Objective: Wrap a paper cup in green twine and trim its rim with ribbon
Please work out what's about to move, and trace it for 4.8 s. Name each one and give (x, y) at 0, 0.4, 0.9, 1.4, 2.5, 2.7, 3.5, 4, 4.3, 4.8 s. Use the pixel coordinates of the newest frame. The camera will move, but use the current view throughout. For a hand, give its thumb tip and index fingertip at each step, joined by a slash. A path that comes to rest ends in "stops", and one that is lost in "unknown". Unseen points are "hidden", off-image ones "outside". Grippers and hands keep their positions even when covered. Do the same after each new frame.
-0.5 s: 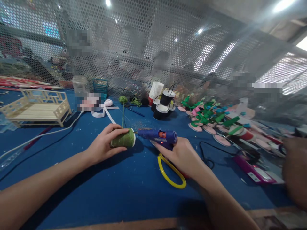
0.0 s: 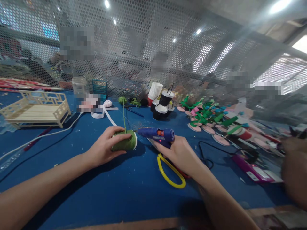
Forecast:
paper cup wrapped in green twine: (125, 141) (126, 141) (124, 140) (123, 138) (120, 135) (120, 135) (124, 140) (125, 142) (124, 141) (127, 147)
blue hot glue gun: (158, 135) (158, 135) (159, 136) (159, 136) (156, 141) (157, 140) (164, 118) (162, 129) stops
left hand: (124, 148)/(132, 136) (124, 148)/(131, 137) (123, 147)/(130, 134) (124, 146)/(129, 132) (125, 142)/(123, 126) (125, 141)/(123, 126) (125, 147)/(128, 133) (125, 150)/(131, 136) (125, 149)/(131, 136) (126, 157)/(134, 143)
right hand: (156, 141)/(158, 145) (156, 141)/(159, 145) (156, 142)/(158, 145) (156, 143)/(159, 147) (156, 146)/(164, 154) (156, 147)/(163, 153) (161, 123)/(164, 129) (150, 123)/(154, 130) (123, 132)/(126, 132) (126, 129)/(128, 131)

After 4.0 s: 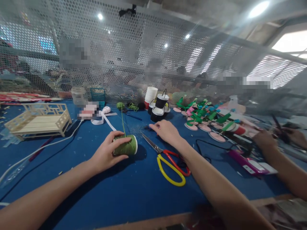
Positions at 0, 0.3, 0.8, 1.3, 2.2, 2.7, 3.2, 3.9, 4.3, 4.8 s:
paper cup wrapped in green twine: (126, 146) (125, 145) (128, 150) (128, 153) (129, 151) (129, 151) (129, 151) (129, 153) (122, 144) (119, 141)
left hand: (126, 153)/(131, 139) (126, 153)/(131, 140) (128, 160)/(134, 146) (131, 161)/(130, 142) (130, 163)/(134, 142) (130, 162)/(134, 142) (130, 162)/(134, 142) (131, 164)/(133, 143) (126, 153)/(124, 135) (124, 150)/(120, 131)
right hand: (148, 126)/(153, 132) (123, 137)/(126, 136) (126, 134)/(128, 135) (138, 122)/(141, 124) (135, 129)/(138, 132) (134, 132)/(136, 136) (133, 134)/(136, 137) (129, 136)/(135, 139) (136, 124)/(135, 136) (123, 145)/(124, 145)

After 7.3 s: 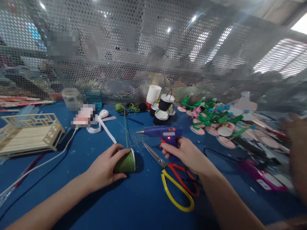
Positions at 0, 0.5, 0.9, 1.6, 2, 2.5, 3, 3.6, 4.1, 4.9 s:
blue hot glue gun: (164, 134) (161, 153) (160, 161) (160, 161) (159, 158) (157, 156) (156, 154) (158, 156) (160, 160) (161, 163)
left hand: (123, 172)/(130, 151) (124, 169)/(128, 151) (122, 169)/(127, 150) (122, 170)/(129, 151) (122, 170)/(129, 152) (123, 170)/(131, 154) (124, 170)/(132, 156) (124, 169)/(131, 155) (123, 169)/(129, 151) (123, 167)/(127, 149)
right hand: (160, 144)/(161, 146) (156, 162)/(162, 169) (156, 168)/(165, 175) (157, 168)/(167, 175) (156, 166)/(165, 172) (154, 161)/(154, 165) (153, 160)/(157, 166) (155, 163)/(158, 167) (158, 167)/(167, 176) (159, 171)/(171, 180)

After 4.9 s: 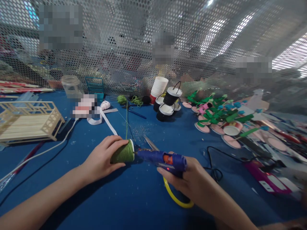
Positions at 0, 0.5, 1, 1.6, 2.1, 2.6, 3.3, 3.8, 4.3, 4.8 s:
paper cup wrapped in green twine: (123, 152) (124, 151) (126, 152) (122, 149) (121, 148) (123, 150) (127, 158) (132, 165) stops
blue hot glue gun: (165, 160) (166, 157) (163, 151) (164, 158) (170, 141) (165, 132) (179, 147) stops
left hand: (123, 160)/(128, 142) (122, 156)/(129, 146) (120, 155)/(132, 151) (122, 157)/(127, 141) (122, 157)/(125, 139) (123, 155)/(129, 144) (129, 168)/(133, 147) (134, 180)/(136, 154) (133, 177)/(137, 154) (132, 171)/(138, 155)
right hand: (161, 167)/(173, 178) (161, 165)/(173, 176) (159, 158)/(159, 160) (160, 166)/(168, 174) (162, 154)/(166, 157) (164, 132)/(170, 139) (139, 131)/(139, 136) (140, 130)/(141, 136) (137, 134)/(139, 140) (134, 137)/(138, 144)

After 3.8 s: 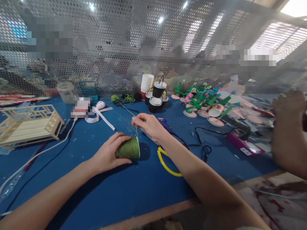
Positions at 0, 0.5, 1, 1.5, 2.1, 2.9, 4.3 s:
paper cup wrapped in green twine: (129, 148) (129, 147) (128, 145) (124, 141) (119, 138) (122, 143) (119, 146)
left hand: (132, 160)/(131, 139) (131, 157)/(131, 138) (130, 153)/(132, 136) (124, 147)/(128, 134) (123, 138)/(120, 131) (126, 144)/(123, 135) (123, 135)/(121, 136)
right hand: (132, 118)/(134, 123) (130, 122)/(132, 128) (127, 125)/(132, 131) (132, 115)/(131, 127) (126, 145)/(126, 145) (129, 116)/(121, 131) (163, 127)/(161, 124)

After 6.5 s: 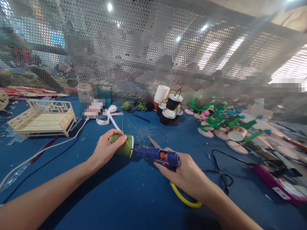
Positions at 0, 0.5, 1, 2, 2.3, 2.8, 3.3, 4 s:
blue hot glue gun: (161, 157) (162, 150) (163, 147) (162, 153) (161, 156) (163, 150) (162, 144) (169, 130)
right hand: (157, 162)/(160, 165) (159, 154)/(164, 161) (159, 154)/(165, 160) (159, 158)/(159, 162) (158, 162)/(160, 167) (160, 157)/(162, 161) (158, 150)/(161, 155) (168, 132)/(169, 139)

